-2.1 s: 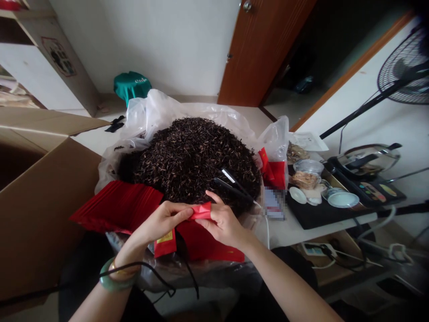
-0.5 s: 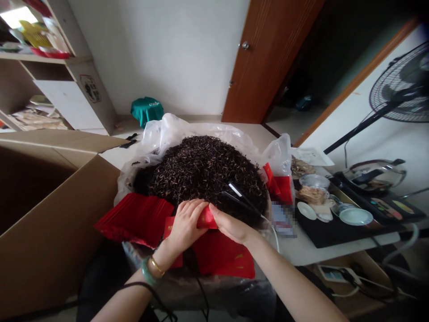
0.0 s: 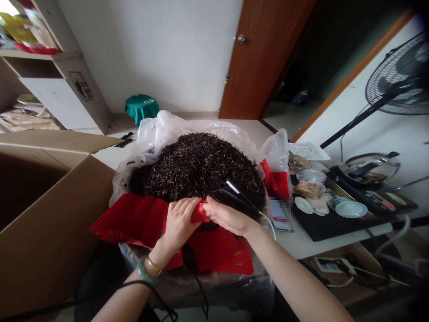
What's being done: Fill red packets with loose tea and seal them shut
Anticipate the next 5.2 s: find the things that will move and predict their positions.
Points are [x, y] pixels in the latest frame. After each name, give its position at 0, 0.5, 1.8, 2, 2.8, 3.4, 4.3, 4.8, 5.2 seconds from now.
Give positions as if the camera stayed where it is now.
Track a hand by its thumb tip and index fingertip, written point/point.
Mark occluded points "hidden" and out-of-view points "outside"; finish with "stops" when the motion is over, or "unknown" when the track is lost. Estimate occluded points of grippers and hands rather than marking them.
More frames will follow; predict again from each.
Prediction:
red tea packet with gold label: [200, 212] [194, 210] [192, 200] [191, 201] [193, 200] [189, 201] [194, 203] stops
left hand: [198, 214]/[200, 199] [197, 213]/[196, 199] [198, 204]/[191, 190] [198, 205]/[190, 189] [199, 204]/[190, 189] [197, 203]/[186, 190] [200, 207]/[191, 192] [197, 207]/[189, 193] [197, 208]/[192, 190]
right hand: [206, 193]/[188, 209] [205, 229]/[200, 205] [199, 188]/[198, 182] [203, 193]/[197, 183] [201, 192]/[188, 185] [211, 198]/[202, 195] [207, 195]/[206, 190] [202, 196]/[193, 192] [198, 203]/[197, 207]

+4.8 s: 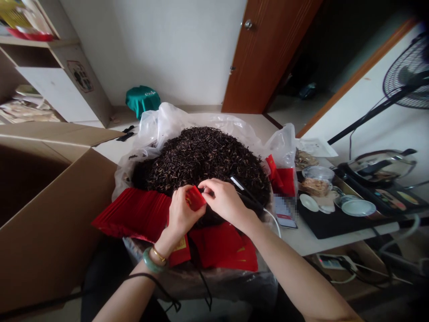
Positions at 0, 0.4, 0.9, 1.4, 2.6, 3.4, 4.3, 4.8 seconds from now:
red tea packet with gold label: [195, 199] [194, 200] [203, 204] [203, 202] [196, 203] [201, 200] [199, 197] [203, 200]
left hand: [200, 203]/[193, 189] [201, 204]/[195, 186] [206, 220]/[206, 204] [207, 215]/[205, 203] [204, 206]/[197, 188] [207, 206]/[199, 193] [203, 208]/[201, 187] [211, 211]/[207, 197]
right hand: [207, 192]/[197, 188] [202, 199]/[201, 203] [205, 196]/[211, 203] [202, 204]/[210, 209] [212, 204]/[206, 199] [205, 186]/[201, 182] [206, 189]/[202, 192] [201, 184]/[210, 197]

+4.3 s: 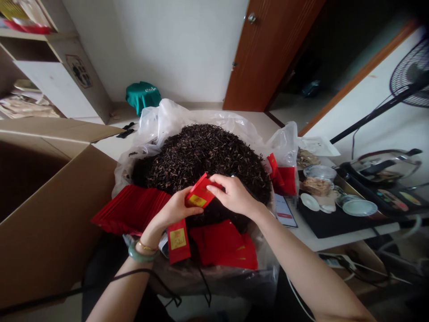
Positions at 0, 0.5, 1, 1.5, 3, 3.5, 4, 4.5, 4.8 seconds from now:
left hand: [204, 207]/[202, 186] [211, 209]/[208, 196] [214, 209]/[209, 193] [214, 211]/[208, 193] [204, 201]/[201, 187] [192, 192]/[196, 188] [193, 195]/[196, 197] [191, 194]/[195, 194] [195, 194]/[197, 194]
right hand: [207, 187]/[203, 191] [202, 183]/[211, 195] [204, 187]/[202, 193] [205, 186]/[201, 186] [219, 209]/[210, 203] [219, 194]/[217, 190] [200, 189]/[198, 184] [211, 176]/[202, 177] [204, 197]/[201, 193]

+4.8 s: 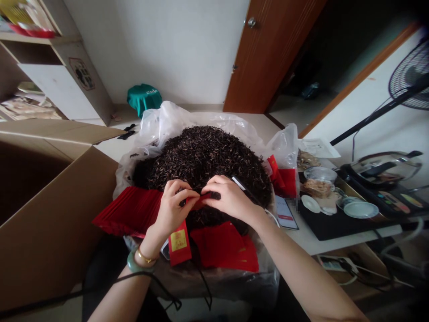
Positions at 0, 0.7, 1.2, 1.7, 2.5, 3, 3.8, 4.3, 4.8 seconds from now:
red tea packet with gold label: [200, 201] [199, 203] [198, 203] [197, 209] [200, 208] [200, 216] stops
black handheld heat sealer: [243, 190] [243, 190] [243, 190] [243, 190] [243, 181] [213, 194] stops
left hand: [197, 196]/[198, 196] [200, 195]/[193, 186] [198, 192]/[195, 190] [207, 201]/[205, 196] [210, 202]/[207, 200] [212, 207]/[209, 206] [215, 210]/[210, 208] stops
right hand: [205, 198]/[202, 195] [202, 189]/[204, 192] [201, 191]/[205, 194] [197, 193]/[201, 196] [240, 188]/[243, 173] [212, 202]/[206, 189] [215, 202]/[208, 191] stops

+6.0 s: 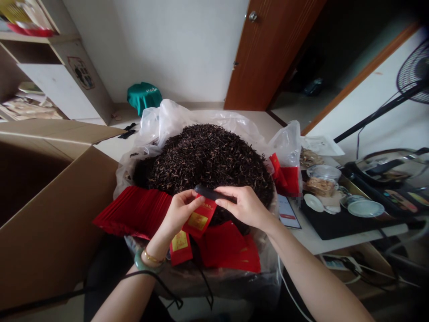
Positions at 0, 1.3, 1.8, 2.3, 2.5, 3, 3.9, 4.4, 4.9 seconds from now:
red tea packet with gold label: [199, 216] [193, 214] [167, 205] [170, 211] [175, 212] [181, 224] [182, 240] [181, 244] [181, 244]
red tea packet with gold label: [180, 243] [180, 243] [179, 242] [192, 208] [195, 208] [194, 227] [164, 237] stops
red tea packet with gold label: hidden hidden hidden hidden hidden hidden [220, 243] [201, 202] [198, 204]
black handheld heat sealer: [217, 194] [237, 190] stops
left hand: [207, 198]/[203, 200] [194, 190]/[195, 199] [167, 179]/[166, 186] [175, 181]/[169, 168] [178, 182]/[172, 169] [192, 193]/[185, 182] [190, 205]/[197, 196] [205, 200]/[208, 199] [202, 197]/[203, 198]
right hand: [217, 200]/[209, 191] [199, 194]/[203, 202] [184, 214]/[190, 209] [184, 206]/[187, 199] [193, 188]/[192, 195] [197, 194]/[196, 208] [206, 231]/[205, 226] [212, 191]/[211, 175] [203, 188]/[199, 189]

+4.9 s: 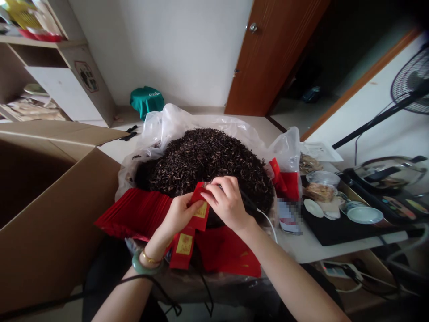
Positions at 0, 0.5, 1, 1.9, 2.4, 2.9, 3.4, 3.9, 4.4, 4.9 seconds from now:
red tea packet with gold label: [200, 207] [206, 199] [204, 199] [207, 209] [198, 203] [194, 199] [192, 196] [193, 195] stops
left hand: [205, 200]/[205, 201] [200, 197]/[200, 197] [189, 186]/[197, 191] [205, 211]/[212, 198] [202, 209]/[202, 193] [200, 207]/[197, 190] [198, 203]/[194, 187] [198, 202]/[195, 186] [201, 201]/[195, 185] [201, 200]/[195, 184]
right hand: [205, 191]/[202, 192] [207, 203]/[203, 201] [215, 202]/[203, 201] [207, 196]/[187, 204] [214, 219]/[204, 209] [208, 224]/[194, 213] [210, 217]/[203, 208] [217, 196]/[214, 186] [205, 193]/[197, 180] [208, 191]/[202, 189]

